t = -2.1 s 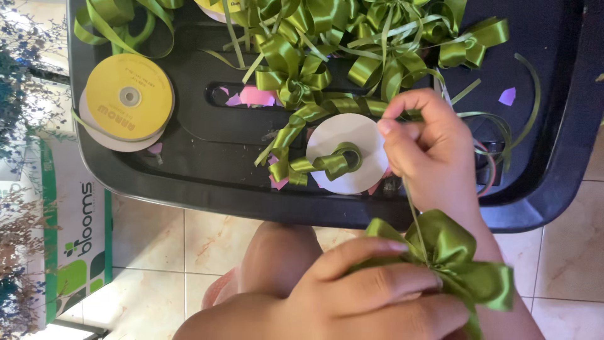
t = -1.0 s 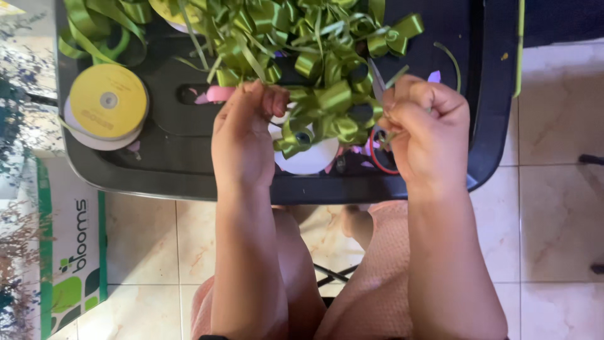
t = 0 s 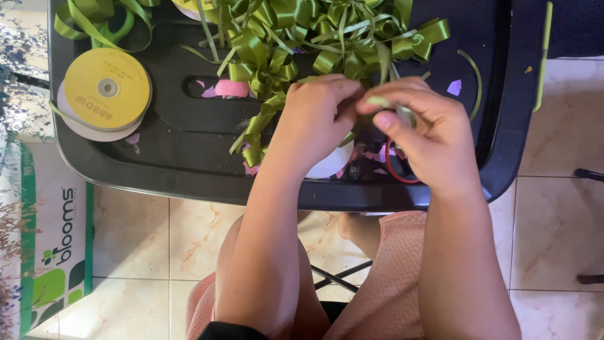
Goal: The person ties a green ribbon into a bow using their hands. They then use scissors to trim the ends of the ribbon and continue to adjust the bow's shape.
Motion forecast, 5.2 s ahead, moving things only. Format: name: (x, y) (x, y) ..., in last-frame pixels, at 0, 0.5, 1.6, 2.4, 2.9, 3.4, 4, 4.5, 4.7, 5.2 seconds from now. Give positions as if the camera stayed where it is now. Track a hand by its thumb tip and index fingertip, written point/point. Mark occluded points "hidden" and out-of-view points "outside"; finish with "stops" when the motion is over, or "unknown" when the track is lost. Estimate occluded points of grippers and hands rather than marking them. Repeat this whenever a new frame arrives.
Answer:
green satin bow with thin tie: (368, 94) (359, 111) (346, 113) (336, 112) (344, 101) (342, 88) (354, 56) outside stops
wide green satin ribbon: (259, 127) (259, 127) (259, 127) (259, 127) (259, 127) (259, 127) (259, 127) (260, 113) (265, 86) (152, 146)
left hand: (350, 109)/(359, 112) (365, 105)/(366, 105) (319, 118)/(321, 121) (298, 109)/(292, 114) (316, 87)/(306, 97) (295, 44)/(304, 65) (225, 70)/(225, 81) (258, 118)/(256, 127) (272, 84)/(264, 83) (93, 111)/(78, 110)
right hand: (374, 112)/(364, 106) (384, 108)/(374, 105) (378, 122)/(378, 124) (390, 129)/(391, 136) (402, 117)/(401, 117) (356, 122)/(368, 86) (382, 91)/(390, 62) (386, 102)/(384, 92) (355, 134)/(343, 119) (289, 153)/(288, 147)

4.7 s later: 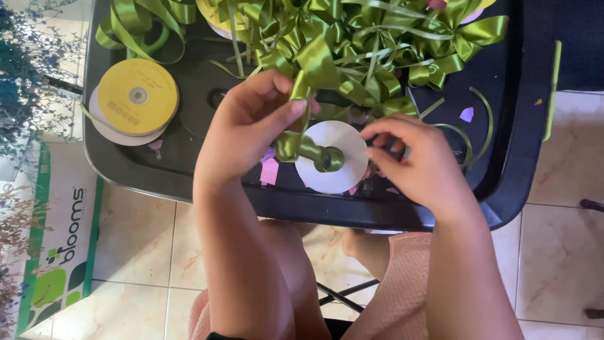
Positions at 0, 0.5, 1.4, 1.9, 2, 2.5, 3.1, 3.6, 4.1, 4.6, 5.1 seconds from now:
wide green satin ribbon: (300, 109) (233, 155) (371, 127) (368, 131) (367, 129) (382, 111) (399, 129) (406, 132) (381, 128) (399, 109) (385, 108)
left hand: (303, 106)/(295, 104) (148, 124)/(138, 124) (364, 133)/(369, 139) (326, 109)/(325, 117) (312, 102)/(304, 112) (206, 96)/(209, 111) (355, 109)/(372, 93) (379, 122)/(407, 92) (336, 103)/(361, 74) (399, 112)/(366, 147) (380, 110)/(372, 134)
right hand: (372, 155)/(362, 140) (311, 171)/(311, 165) (409, 120)/(396, 79) (390, 159)/(388, 152) (392, 165)/(384, 164) (532, 205)/(549, 188) (427, 159)/(401, 176) (415, 144)/(401, 152) (397, 161)/(407, 178) (403, 115)/(395, 128) (407, 121)/(408, 94)

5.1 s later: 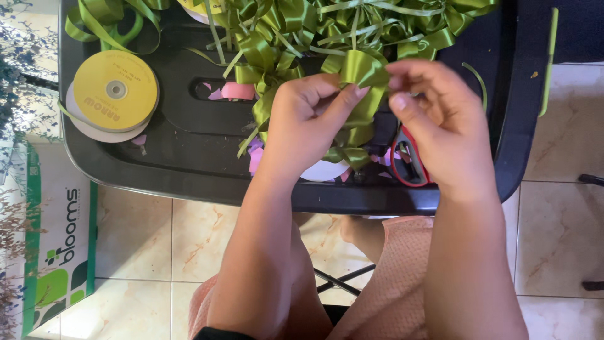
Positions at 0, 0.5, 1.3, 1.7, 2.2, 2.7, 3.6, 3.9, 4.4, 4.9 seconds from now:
wide green satin ribbon: (363, 85) (391, 83) (405, 77) (399, 78) (365, 81) (378, 93) (397, 184) (415, 209) (369, 65) (376, 87)
left hand: (362, 88)/(355, 114) (381, 108)/(370, 117) (386, 89)/(388, 87) (382, 91)/(379, 90) (328, 64)/(328, 66) (362, 92)/(354, 111) (388, 196)/(368, 196) (405, 224)/(413, 215) (364, 85)/(350, 101) (386, 83)/(382, 82)
right hand: (392, 98)/(391, 70) (389, 96)/(396, 92) (396, 88)/(411, 85) (398, 89)/(407, 72) (395, 110)/(414, 87) (402, 84)/(385, 92) (419, 82)/(415, 89) (404, 82)/(400, 83) (392, 105)/(440, 53) (422, 100)/(411, 107)

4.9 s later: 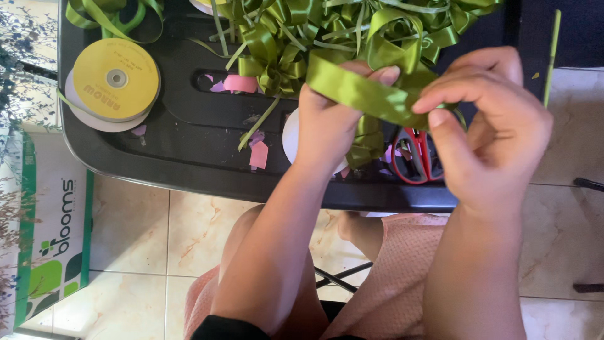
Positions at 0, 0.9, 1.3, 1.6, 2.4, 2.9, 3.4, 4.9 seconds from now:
wide green satin ribbon: (382, 85) (393, 100) (396, 98) (395, 89) (414, 86) (413, 81) (395, 87) (389, 61)
left hand: (393, 81)/(388, 80) (383, 111)/(391, 115) (386, 115)/(386, 118) (399, 99)/(390, 118) (364, 81)/(377, 80) (379, 99)/(383, 86) (389, 92)/(378, 89) (363, 79)/(366, 83)
right hand: (430, 99)/(417, 105) (399, 121)/(408, 102) (401, 113)/(412, 98) (404, 105)/(413, 88) (419, 97)/(421, 67) (413, 90)/(429, 72) (396, 102)/(417, 88) (425, 95)/(425, 80)

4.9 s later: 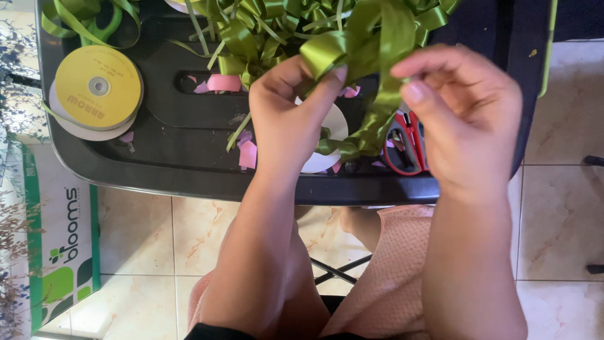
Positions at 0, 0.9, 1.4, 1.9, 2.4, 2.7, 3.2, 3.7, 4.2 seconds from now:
wide green satin ribbon: (363, 49) (381, 114) (377, 118) (372, 117) (387, 114) (402, 105) (363, 92) (358, 89) (374, 80)
left hand: (339, 70)/(343, 74) (365, 117)/(348, 126) (369, 120)/(344, 133) (359, 118)/(336, 129) (369, 125)/(372, 89) (318, 100)/(347, 67) (318, 74)/(336, 51) (329, 68)/(331, 67) (349, 81)/(357, 84)
right hand: (403, 82)/(403, 67) (407, 92)/(410, 52) (378, 128)/(390, 76) (373, 126)/(384, 81) (400, 118)/(414, 75) (421, 107)/(434, 57) (373, 99)/(388, 69) (373, 100)/(398, 68) (381, 87)/(440, 45)

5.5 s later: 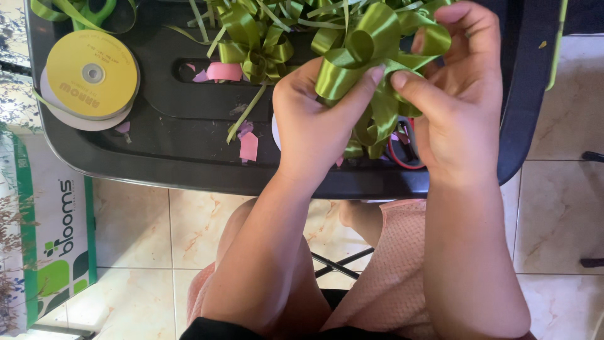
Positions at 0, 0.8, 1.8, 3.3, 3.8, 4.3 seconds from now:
wide green satin ribbon: (379, 64) (381, 84) (238, 22) (327, 56) (365, 94) (359, 102)
red-handled scissors: (406, 142) (406, 142) (449, 78) (461, 81) (447, 85) hidden
left hand: (377, 71)/(372, 77) (365, 91)/(360, 87) (224, 25)/(224, 22) (319, 66)/(311, 55) (359, 97)/(353, 94) (352, 104)/(351, 94)
right hand: (390, 78)/(442, 22) (402, 85)/(451, 10) (473, 119)/(417, 79) (454, 102)/(466, 89) (429, 80)/(452, 59) (408, 96)/(413, 87)

